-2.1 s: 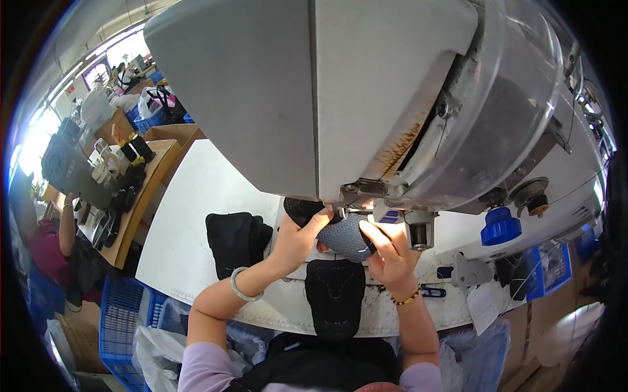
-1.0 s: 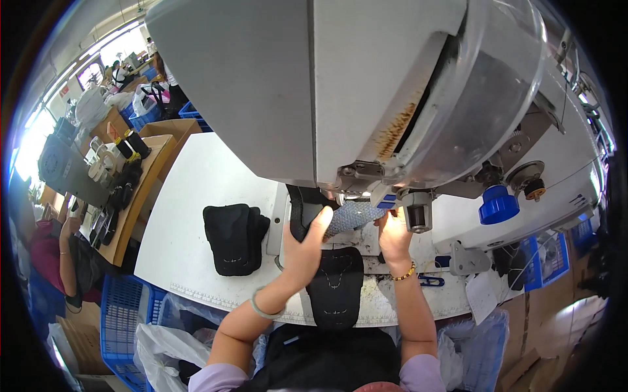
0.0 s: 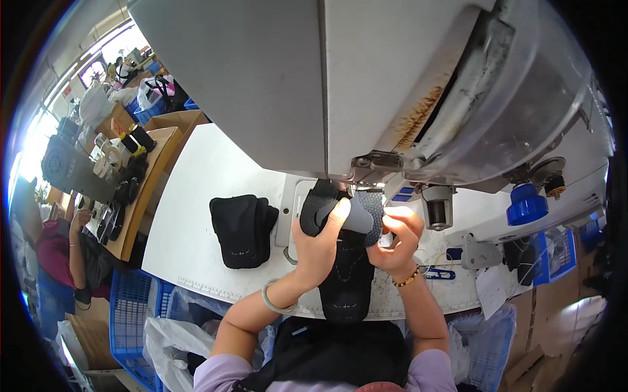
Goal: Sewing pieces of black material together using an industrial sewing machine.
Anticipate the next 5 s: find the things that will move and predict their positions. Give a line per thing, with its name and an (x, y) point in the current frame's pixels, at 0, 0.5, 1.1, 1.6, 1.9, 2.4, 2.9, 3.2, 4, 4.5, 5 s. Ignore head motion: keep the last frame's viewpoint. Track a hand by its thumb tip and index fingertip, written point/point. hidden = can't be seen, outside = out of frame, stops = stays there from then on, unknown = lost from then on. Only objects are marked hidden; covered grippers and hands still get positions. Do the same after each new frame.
black mesh shoe tongue with patch: (343, 214) (345, 209) (356, 215) (353, 215) (346, 210) (348, 203) (351, 200) (352, 200) (333, 212) (355, 219) (352, 219)
left hand: (342, 206)/(344, 199) (327, 227)/(346, 209) (344, 226)/(356, 218) (332, 216)/(348, 203) (330, 206)/(343, 196) (327, 196)/(334, 188) (322, 206)/(339, 194) (325, 205)/(340, 195) (313, 215)/(338, 198) (328, 227)/(346, 208) (330, 220)/(340, 199)
right hand: (372, 223)/(382, 220) (377, 222)/(372, 217) (386, 222)/(377, 218) (382, 223)/(369, 214) (370, 226)/(357, 214) (370, 218)/(366, 197) (355, 224)/(353, 214) (358, 222)/(359, 213) (363, 217)/(365, 206) (360, 237)/(361, 232) (368, 230)/(364, 225)

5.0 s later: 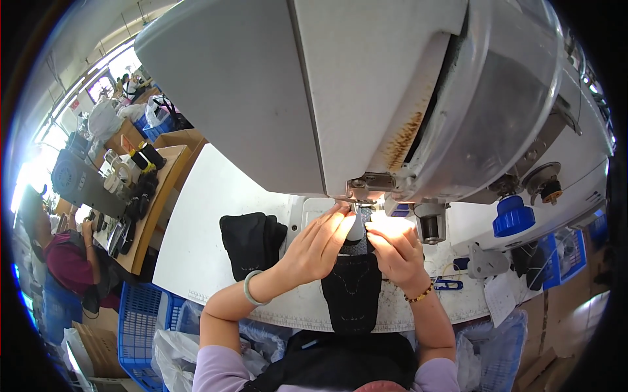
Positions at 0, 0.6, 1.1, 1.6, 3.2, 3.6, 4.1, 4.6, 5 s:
black mesh shoe tongue with patch: (357, 233) (352, 220) (341, 213) (330, 213) (342, 232) (364, 235) (361, 234) (348, 228) (354, 224)
left hand: (336, 235)/(345, 214) (331, 220)/(340, 205) (327, 180)/(327, 179) (340, 194)/(346, 187) (335, 221)/(342, 221) (360, 234)/(355, 220) (355, 222)/(352, 211) (334, 203)/(342, 201) (335, 204)/(342, 196)
right hand: (374, 243)/(369, 239) (367, 239)/(359, 226) (366, 230)/(366, 217) (366, 230)/(363, 218) (371, 249)/(365, 239) (389, 235)/(390, 220) (392, 235)/(386, 221) (382, 239)/(370, 228) (395, 233)/(396, 230)

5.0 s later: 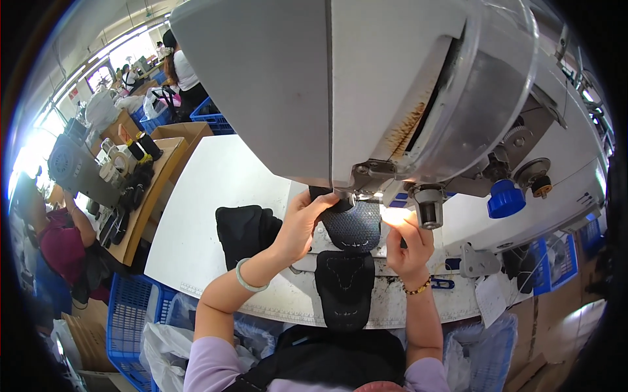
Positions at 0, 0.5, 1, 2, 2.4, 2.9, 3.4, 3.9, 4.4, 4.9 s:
black mesh shoe tongue with patch: (349, 218) (272, 198) (244, 238) stops
black mesh shoe tongue: (344, 289) (344, 289) (344, 289) (347, 273) (344, 261) (343, 258) (343, 258) (342, 260) (331, 244) (344, 225)
small black T-shaped patch: hidden (397, 250) (397, 250) (350, 257) (345, 253) (345, 240) (343, 240) (343, 242) (327, 226) (337, 204)
left hand: (331, 198)/(337, 192) (262, 190)/(268, 188) (297, 257)/(289, 241) (329, 249)/(334, 244) (342, 252)/(348, 249) (344, 245)/(347, 242) (341, 242)/(345, 240) (340, 242)/(346, 241) (320, 225)/(329, 223) (333, 192)/(342, 194)
right hand: (388, 229)/(390, 226) (416, 215)/(416, 208) (408, 240)/(414, 230) (357, 270)/(360, 254) (361, 259)/(377, 239) (361, 240)/(381, 232) (360, 238)/(381, 229) (370, 242)/(386, 235) (356, 255)/(341, 242) (356, 235)/(356, 212)

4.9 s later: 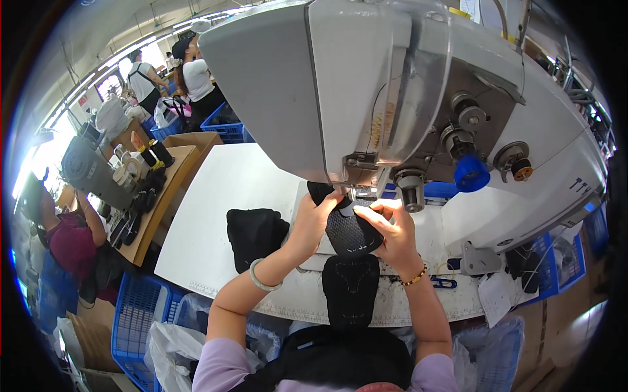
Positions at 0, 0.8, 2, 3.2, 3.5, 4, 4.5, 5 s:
small black T-shaped patch: (341, 204) (343, 204) hidden (327, 214) (333, 217) (340, 220) (348, 222) (358, 223)
left hand: (337, 193)/(345, 194) (342, 196)/(347, 195) (338, 192)/(346, 197) (328, 193)/(335, 194) (340, 201)/(344, 194) (340, 210)/(343, 205) (330, 220)/(335, 223) (343, 231)/(355, 217)
right hand: (359, 234)/(358, 210) (362, 243)/(354, 224) (391, 231)/(375, 215) (390, 207)/(395, 203) (398, 208)/(406, 200) (393, 213)/(400, 203) (373, 233)/(369, 221) (377, 231)/(370, 223)

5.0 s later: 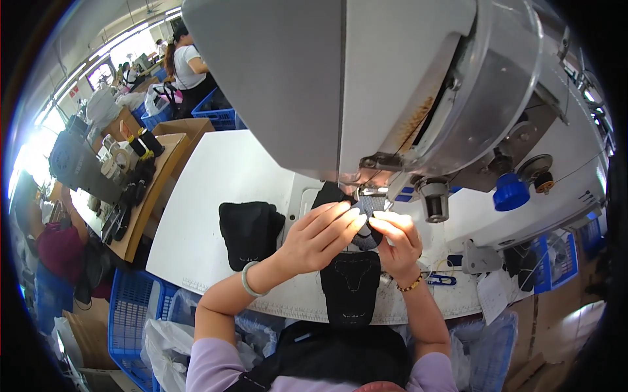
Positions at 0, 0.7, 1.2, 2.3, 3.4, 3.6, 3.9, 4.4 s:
black mesh shoe tongue: (355, 216) (362, 220) (352, 213) (357, 209) (341, 224) (353, 224) (359, 227) (359, 221)
left hand: (345, 230)/(359, 217) (344, 224)/(358, 211) (329, 210)/(346, 201) (325, 210)/(346, 201) (323, 227)/(346, 208) (331, 234)/(349, 214) (344, 232)/(353, 212) (334, 224)/(352, 206)
right hand: (380, 229)/(374, 222) (379, 228)/(375, 219) (368, 228)/(364, 216) (359, 229)/(359, 218) (359, 230)/(360, 220) (354, 241)/(357, 232) (361, 248)/(366, 240) (368, 239)/(364, 231)

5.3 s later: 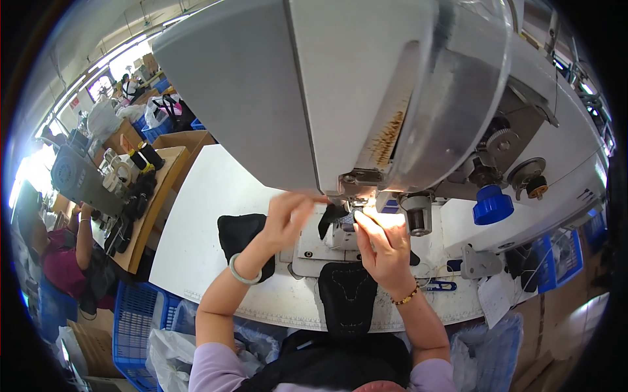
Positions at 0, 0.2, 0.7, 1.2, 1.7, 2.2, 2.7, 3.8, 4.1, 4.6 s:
black mesh shoe tongue: (339, 219) (330, 210) (329, 225) (337, 227) (340, 232) (356, 237) (352, 231) (344, 223) (247, 234) (243, 248)
small black T-shaped patch: hidden hidden hidden hidden (327, 225) (337, 227) (331, 215) (261, 217) (246, 217) (240, 234)
small black T-shaped patch: (414, 259) (414, 259) (414, 259) (414, 259) (414, 259) (414, 259) (414, 259) (414, 259) (414, 259) (401, 255)
left hand: (314, 206)/(318, 193) (320, 186)/(325, 179) (329, 204)/(335, 202) (333, 212)/(340, 214) (335, 222)/(339, 217) (353, 232)/(348, 221) (347, 219)/(344, 211) (326, 193)/(335, 191) (236, 209)/(241, 212) (334, 285)/(325, 261)
right hand: (359, 230)/(359, 219) (361, 229)/(361, 218) (363, 234)/(359, 222) (359, 244)/(346, 232) (364, 243)/(364, 232) (379, 238)/(381, 224) (379, 238)/(378, 224) (413, 218)/(416, 205) (422, 234)/(425, 226) (406, 258)/(417, 247)

